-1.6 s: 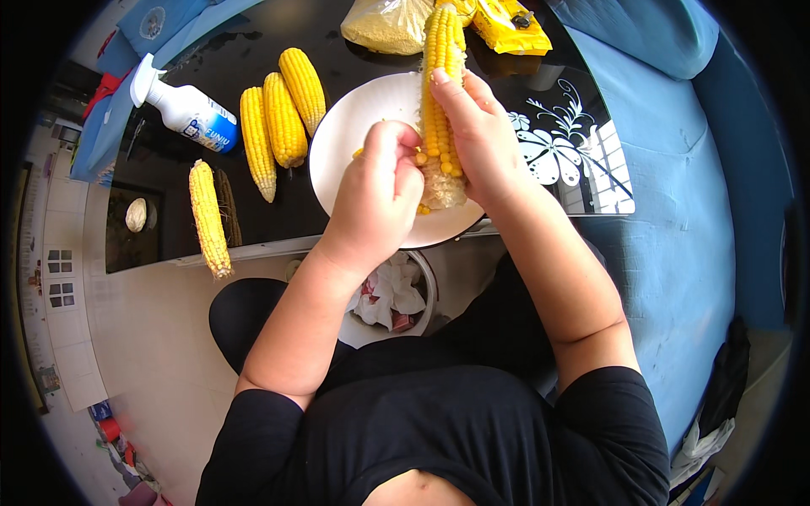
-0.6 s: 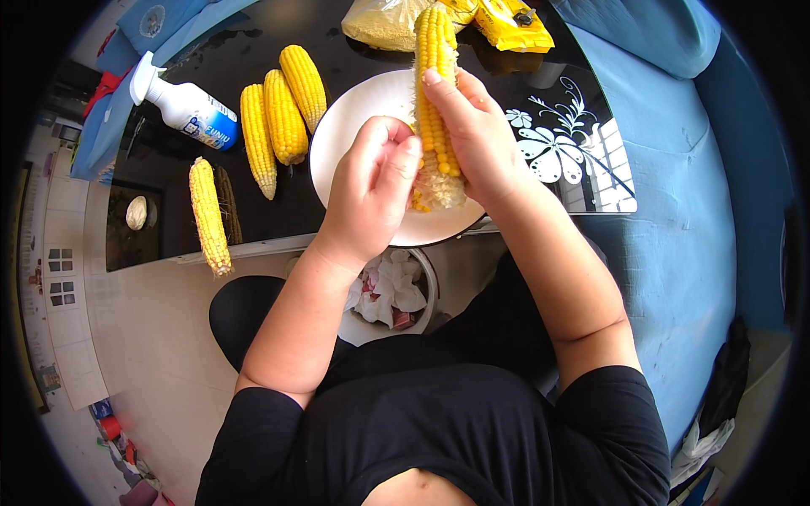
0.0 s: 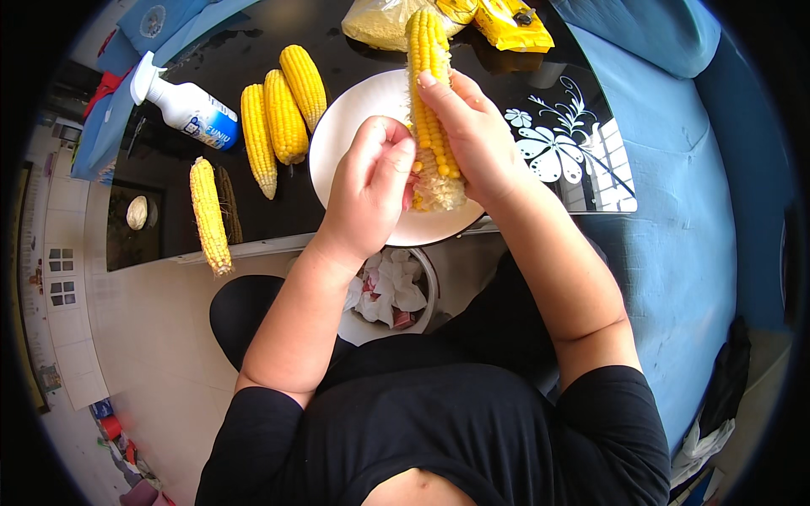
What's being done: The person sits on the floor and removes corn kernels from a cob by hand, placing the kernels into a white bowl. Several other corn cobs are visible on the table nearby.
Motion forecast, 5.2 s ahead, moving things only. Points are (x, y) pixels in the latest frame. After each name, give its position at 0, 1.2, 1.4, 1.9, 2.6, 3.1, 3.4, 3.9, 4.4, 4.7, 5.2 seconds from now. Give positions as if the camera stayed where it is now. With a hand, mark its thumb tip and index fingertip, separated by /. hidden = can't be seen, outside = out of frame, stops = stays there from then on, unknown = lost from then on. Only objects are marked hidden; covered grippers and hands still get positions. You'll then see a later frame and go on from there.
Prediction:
partly shelled yellow corn cob: (433, 111) (426, 111) (424, 112) (438, 110) (421, 111) (423, 112) (421, 115) stops
left hand: (415, 154)/(410, 151) (412, 143)/(408, 142) (411, 149)/(407, 146) (416, 142)/(414, 129) (420, 140)/(407, 133) (413, 147)/(406, 137) (412, 146)/(406, 135) (405, 141)/(405, 134) (407, 138)/(403, 136) (399, 144)/(402, 138) (404, 137)/(402, 136)
right hand: (425, 79)/(414, 75) (419, 79)/(409, 73) (414, 84)/(409, 73) (439, 67)/(418, 75) (417, 83)/(407, 71) (413, 89)/(407, 76) (414, 87)/(403, 78) (413, 87)/(399, 81) (412, 89)/(397, 82) (411, 90)/(397, 83) (418, 85)/(398, 83)

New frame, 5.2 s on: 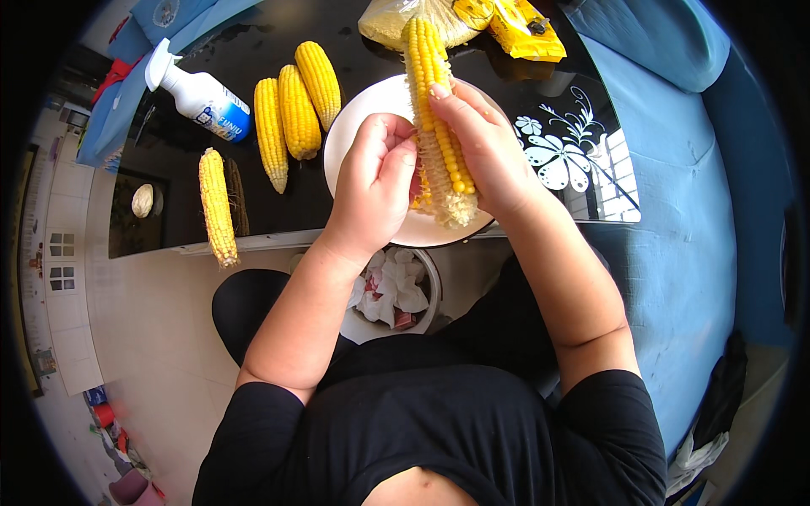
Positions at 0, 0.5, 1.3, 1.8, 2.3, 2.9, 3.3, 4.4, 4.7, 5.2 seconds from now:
left hand: (419, 139)/(417, 137) (407, 145)/(412, 142) (408, 141)/(405, 135) (403, 137)/(403, 135) (405, 141)/(404, 136) (408, 116)/(405, 107) (410, 112)/(406, 111) (407, 112)/(414, 111) (401, 114)/(417, 108) (406, 101)/(398, 95)
right hand: (437, 89)/(415, 85) (426, 98)/(409, 89) (429, 97)/(408, 84) (428, 99)/(406, 90) (427, 102)/(404, 88) (435, 89)/(407, 86) (430, 95)/(407, 81) (431, 103)/(417, 76) (439, 99)/(418, 81) (432, 104)/(417, 80)

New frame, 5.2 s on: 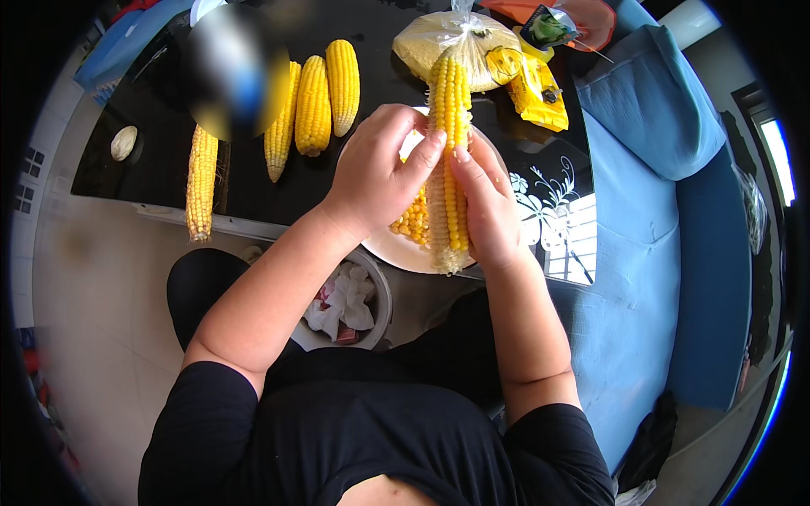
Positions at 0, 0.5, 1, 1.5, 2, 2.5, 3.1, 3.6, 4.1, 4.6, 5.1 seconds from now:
left hand: (438, 136)/(428, 126) (429, 144)/(436, 134) (423, 136)/(437, 129) (422, 135)/(434, 131) (420, 135)/(428, 134) (415, 130)/(427, 136) (404, 135)/(425, 128) (422, 127)/(428, 130) (413, 126)/(426, 132) (413, 123)/(426, 131) (407, 126)/(419, 130)

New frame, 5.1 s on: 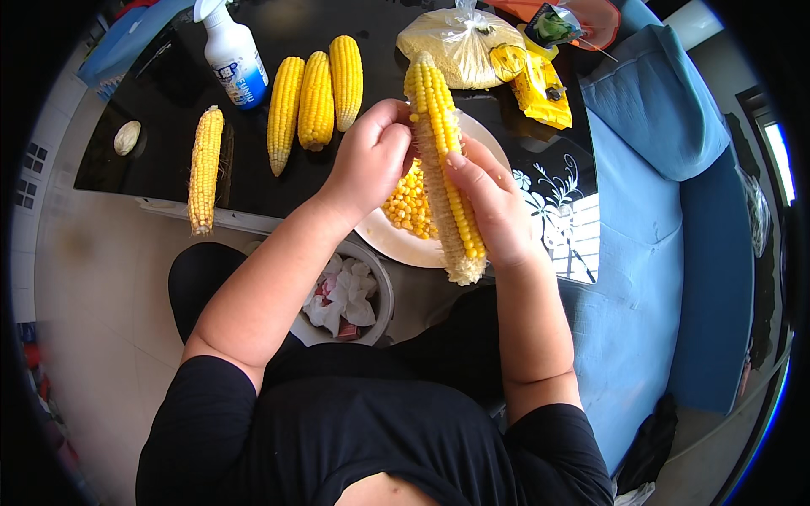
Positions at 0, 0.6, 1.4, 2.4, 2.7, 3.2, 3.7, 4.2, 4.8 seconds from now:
partly shelled yellow corn cob: (443, 166) (445, 167) (440, 167) (442, 171) (439, 172) (445, 171) (464, 162) (500, 143) (490, 139)
left hand: (412, 121)/(423, 126) (408, 111)/(425, 121) (406, 108)/(424, 118) (399, 111)/(419, 118) (399, 103)/(421, 119) (399, 107)/(422, 119) (417, 114)/(434, 121) (464, 191)/(462, 167) (453, 208)/(452, 181)
right hand: (452, 156)/(435, 132) (451, 158)/(436, 131) (443, 164)/(435, 133) (448, 166)/(434, 137) (441, 170)/(432, 137) (454, 164)/(432, 137) (481, 141)/(454, 124) (521, 116)/(508, 101) (484, 125)/(509, 103)

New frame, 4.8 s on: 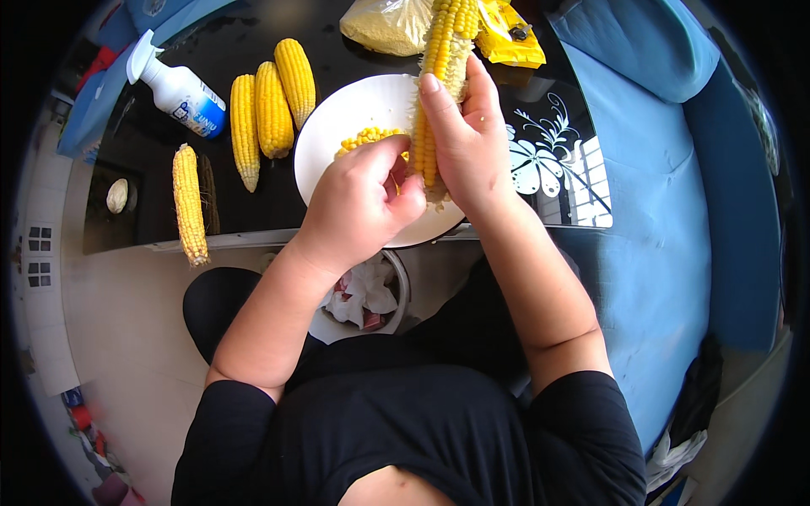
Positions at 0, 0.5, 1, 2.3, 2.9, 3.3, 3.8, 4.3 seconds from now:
partly shelled yellow corn cob: (440, 96) (444, 100) (441, 105) (435, 106) (430, 109) (432, 106) (427, 109) (425, 113)
left hand: (417, 179)/(412, 151) (414, 164)/(414, 153) (395, 160)/(401, 144) (402, 157)/(407, 153) (403, 158)/(403, 154) (400, 156)/(405, 153) (404, 162)/(401, 154) (402, 155)/(400, 155)
right hand: (422, 83)/(454, 53) (434, 76)/(446, 56) (431, 80)/(442, 62) (432, 78)/(432, 66) (429, 82)/(429, 65) (433, 79)/(431, 68) (419, 86)/(428, 67) (426, 84)/(421, 68)

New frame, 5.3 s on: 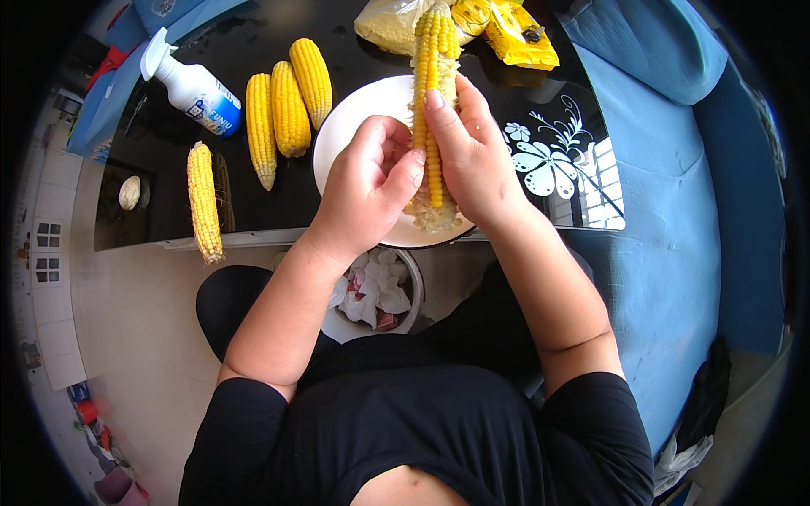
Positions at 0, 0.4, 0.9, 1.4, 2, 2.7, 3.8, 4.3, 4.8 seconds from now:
partly shelled yellow corn cob: (435, 116) (436, 119) (435, 122) (431, 121) (428, 123) (423, 125) (418, 126) stops
left hand: (417, 155)/(415, 145) (406, 153)/(408, 146) (408, 154)/(408, 146) (407, 151)/(411, 147) (405, 147)/(405, 140) (408, 141)/(408, 144) (402, 143)/(405, 139) (398, 137)/(405, 137) (397, 137)/(402, 135)
right hand: (428, 96)/(430, 74) (432, 93)/(430, 76) (431, 96)/(430, 77) (437, 94)/(427, 74) (437, 95)/(424, 78) (429, 95)/(418, 77) (427, 102)/(410, 87) (425, 102)/(408, 85) (417, 108)/(406, 86)

